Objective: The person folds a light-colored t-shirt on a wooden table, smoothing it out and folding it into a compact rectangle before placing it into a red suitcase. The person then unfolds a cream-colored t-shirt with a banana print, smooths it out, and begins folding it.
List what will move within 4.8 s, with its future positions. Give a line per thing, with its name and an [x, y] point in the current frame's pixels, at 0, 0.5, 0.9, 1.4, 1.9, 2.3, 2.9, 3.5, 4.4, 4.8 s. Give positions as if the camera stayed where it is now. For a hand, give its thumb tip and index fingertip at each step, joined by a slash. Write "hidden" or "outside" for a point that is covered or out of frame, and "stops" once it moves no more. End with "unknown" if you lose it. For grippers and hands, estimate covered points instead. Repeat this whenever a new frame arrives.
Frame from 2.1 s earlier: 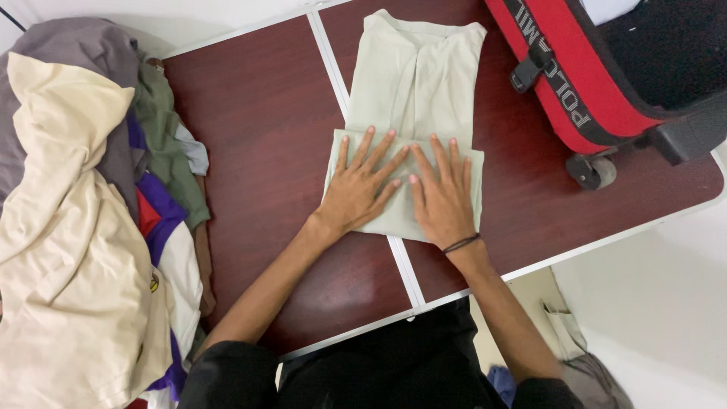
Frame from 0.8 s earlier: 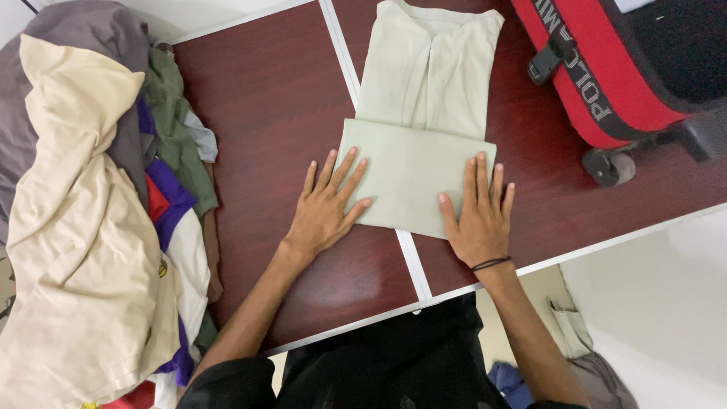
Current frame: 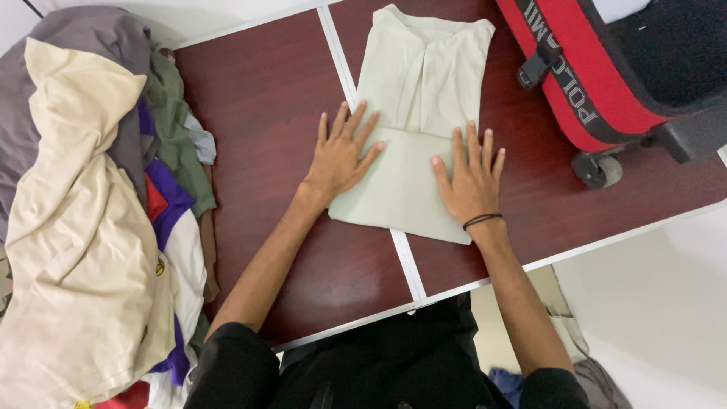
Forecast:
left hand: [380, 147]/[375, 114] [350, 140]/[338, 141] [347, 125]/[345, 127] [348, 92]/[346, 99] [358, 101]/[342, 92] [355, 156]/[337, 120] [407, 152]/[416, 117] [379, 147]/[369, 108] [366, 209]/[368, 159] [340, 204]/[344, 190]
right hand: [435, 160]/[458, 130] [472, 161]/[485, 165] [484, 154]/[484, 158] [503, 117]/[497, 124] [487, 139]/[502, 135] [467, 184]/[498, 141] [413, 153]/[423, 121] [451, 154]/[483, 127] [442, 205]/[469, 162] [459, 229]/[464, 218]

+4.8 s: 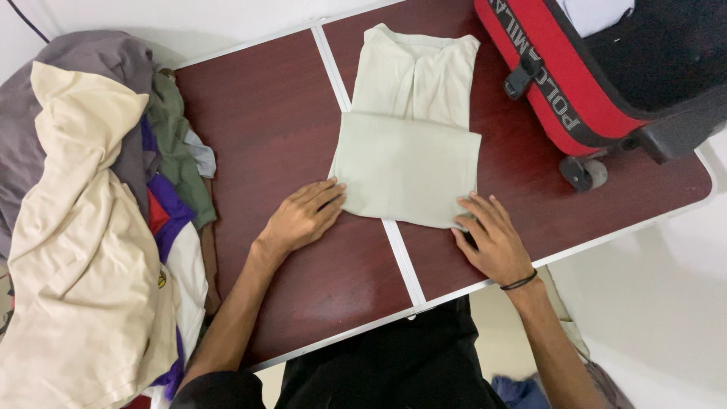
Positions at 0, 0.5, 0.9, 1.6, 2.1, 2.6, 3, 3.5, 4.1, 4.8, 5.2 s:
pale green t-shirt: [410, 131] [409, 149] [419, 125] [412, 103] [412, 104] [411, 107] [413, 101] [417, 105] [412, 104] stops
left hand: [339, 211]/[343, 197] [334, 216]/[335, 209] [338, 108]/[343, 104] [359, 52]/[354, 43] [409, 88]/[406, 57] [389, 79]/[375, 48] [410, 99]/[402, 63] [400, 95]/[385, 63] [391, 120]/[389, 87] [407, 79]/[409, 52] [405, 80]/[394, 52]
right hand: [454, 233]/[458, 221] [476, 235]/[477, 228] [509, 124]/[516, 118] [471, 63]/[478, 53] [425, 86]/[434, 63] [441, 85]/[460, 60] [425, 96]/[445, 69] [446, 94]/[470, 68] [428, 122]/[445, 93] [412, 79]/[418, 57] [434, 77]/[451, 58]

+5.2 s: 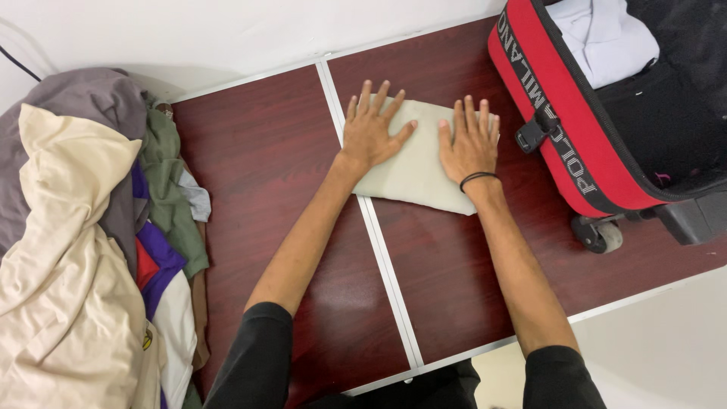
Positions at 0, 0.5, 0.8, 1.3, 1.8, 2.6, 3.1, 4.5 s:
pale green t-shirt: [419, 152] [418, 149] [421, 149] [420, 156] [422, 170] [418, 177] stops
left hand: [413, 125]/[401, 93] [397, 141]/[383, 102] [407, 170]/[402, 131] [372, 208]/[377, 165] [352, 197]/[358, 179] [370, 127]/[367, 109] [385, 180]/[387, 144] [373, 167]/[378, 149]
right hand: [443, 122]/[462, 100] [426, 154]/[450, 124] [427, 175]/[457, 144] [442, 218]/[466, 179] [483, 213]/[488, 200] [478, 141]/[485, 123] [426, 175]/[435, 140] [412, 177]/[409, 157]

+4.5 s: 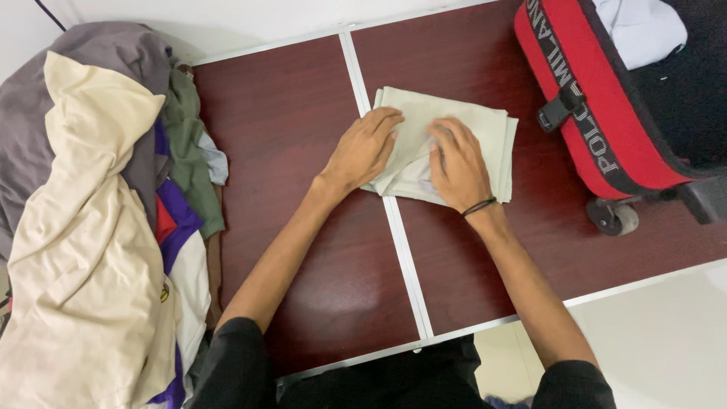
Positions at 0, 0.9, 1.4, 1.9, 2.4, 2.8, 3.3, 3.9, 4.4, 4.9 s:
pale green t-shirt: [434, 145] [440, 149] [438, 149] [441, 145] [429, 152] [418, 153] [412, 147] stops
left hand: [393, 137]/[400, 120] [423, 136]/[418, 99] [436, 137]/[436, 101] [410, 191]/[434, 132] [370, 107]/[362, 103] [388, 149]/[370, 145] [375, 139]/[371, 119] [386, 145]/[371, 103] [387, 145]/[359, 107] [361, 134]/[336, 109]
right hand: [432, 149]/[430, 129] [459, 131]/[488, 104] [460, 135]/[479, 107] [487, 139]/[497, 109] [425, 223]/[433, 214] [441, 142]/[437, 138] [432, 171]/[455, 144] [437, 149]/[471, 121] [424, 143]/[463, 114] [454, 160]/[498, 138]

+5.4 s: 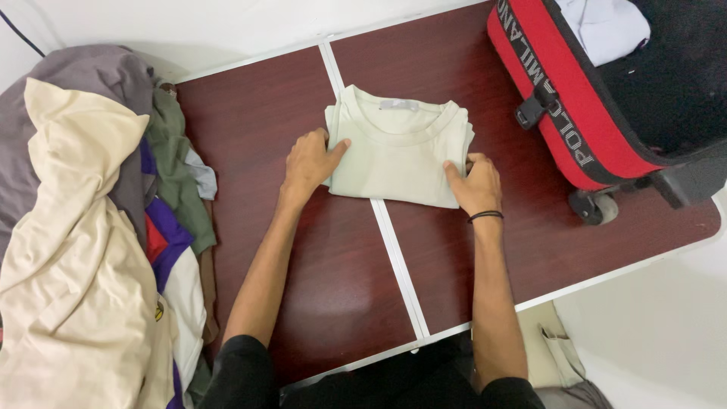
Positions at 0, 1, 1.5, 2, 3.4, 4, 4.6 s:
pale green t-shirt: [398, 150] [409, 149] [478, 108] [632, 12] [582, 17] [585, 25] [579, 20]
left hand: [349, 142]/[331, 150] [361, 135]/[353, 116] [421, 101]/[392, 40] outside [559, 68]/outside [555, 76]/outside [542, 57]/[556, 18]
right hand: [446, 164]/[465, 159] [451, 149]/[457, 135] [536, 106]/[544, 81] [687, 8]/outside outside [593, 1]/outside [590, 32]/[600, 2]

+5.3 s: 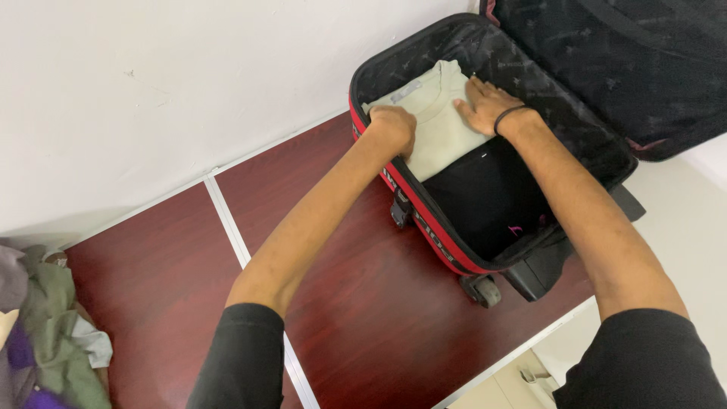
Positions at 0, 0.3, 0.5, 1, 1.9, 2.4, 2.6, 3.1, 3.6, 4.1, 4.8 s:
pale green t-shirt: [433, 120] [436, 120] [435, 120] [438, 114] [436, 126] [413, 141] stops
cream banana-print t-shirt: [7, 325] [7, 325] [7, 325] [7, 325] [7, 325] [7, 325] [7, 325] [7, 325] outside outside [199, 325]
left hand: [403, 161]/[399, 137] [408, 161]/[397, 133] [409, 161]/[397, 135] [423, 172]/[418, 151] [385, 153]/[374, 128] [230, 223]/[207, 211] [155, 257]/[130, 248] [1, 365]/outside outside outside [186, 305]/[165, 279]
right hand: [457, 100]/[468, 78] [444, 84]/[458, 65] [447, 81]/[457, 66] [451, 135]/[470, 96] [424, 138]/[431, 103] [286, 194]/[289, 161] [225, 223]/[225, 193] [63, 323]/[57, 296] [1, 389]/outside [15, 348]/[25, 335] [244, 232]/[241, 215]

